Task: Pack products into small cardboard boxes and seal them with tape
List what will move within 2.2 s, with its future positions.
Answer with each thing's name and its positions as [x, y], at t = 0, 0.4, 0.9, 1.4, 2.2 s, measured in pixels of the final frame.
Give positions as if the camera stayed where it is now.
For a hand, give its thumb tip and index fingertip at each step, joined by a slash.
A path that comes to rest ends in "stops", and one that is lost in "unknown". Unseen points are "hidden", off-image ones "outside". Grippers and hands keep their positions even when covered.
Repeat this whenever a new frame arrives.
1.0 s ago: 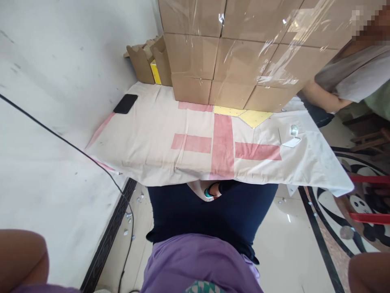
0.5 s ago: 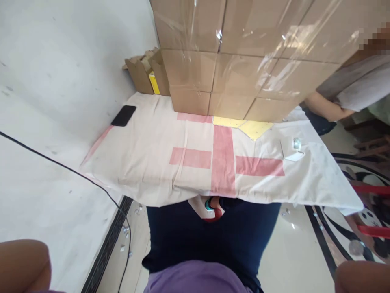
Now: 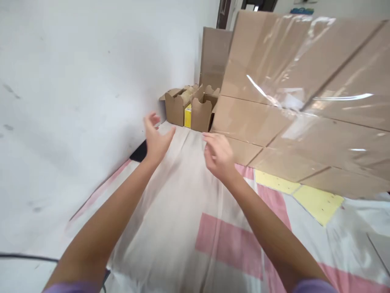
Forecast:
yellow product carton: [188, 116] [188, 116] [193, 106] stops
left hand: [175, 129]/[156, 113] [186, 118]/[169, 107] [172, 107]/[172, 114] [167, 108]/[168, 115] [164, 107]/[168, 113]
right hand: [207, 147]/[198, 139] [184, 116]/[187, 103] [191, 114]/[188, 110] unknown

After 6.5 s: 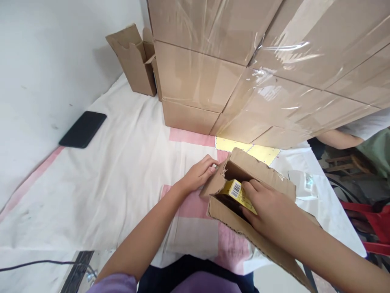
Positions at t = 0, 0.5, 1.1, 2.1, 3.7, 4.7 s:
small brown cardboard box: [247, 208] [244, 208] [247, 215] [248, 212] [241, 218] [233, 201]
yellow product carton: [245, 198] [240, 199] [241, 201] [242, 203] [248, 207] hidden
left hand: [216, 166]/[216, 171] [214, 166]/[210, 173] [215, 167]/[211, 174] [215, 166]/[213, 175] [227, 193]/[225, 170] [218, 179]/[214, 179]
right hand: [247, 205]/[245, 200] [247, 206]/[240, 198] [243, 208]/[236, 189] [243, 209]/[238, 197] [293, 229]/[279, 214] [284, 211]/[289, 190]

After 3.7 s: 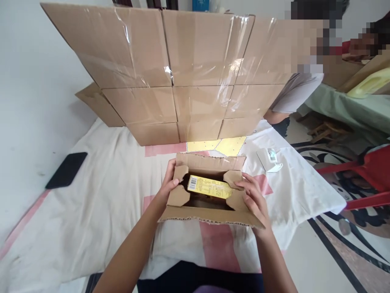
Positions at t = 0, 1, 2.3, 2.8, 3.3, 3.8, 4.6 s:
small brown cardboard box: [208, 199] [201, 188] [195, 184] [200, 176] [209, 162] [206, 166] [206, 166]
left hand: [179, 177]/[183, 162] [172, 169]/[178, 173] [185, 202]/[193, 191] [203, 192]/[200, 178] [221, 176]/[214, 164] [282, 176]/[278, 149] [278, 169]/[273, 149]
right hand: [244, 192]/[235, 184] [235, 179]/[240, 162] [299, 176]/[291, 173] [306, 157]/[293, 155] [283, 160]/[281, 155] [280, 160]/[281, 157] [282, 159]/[290, 167]

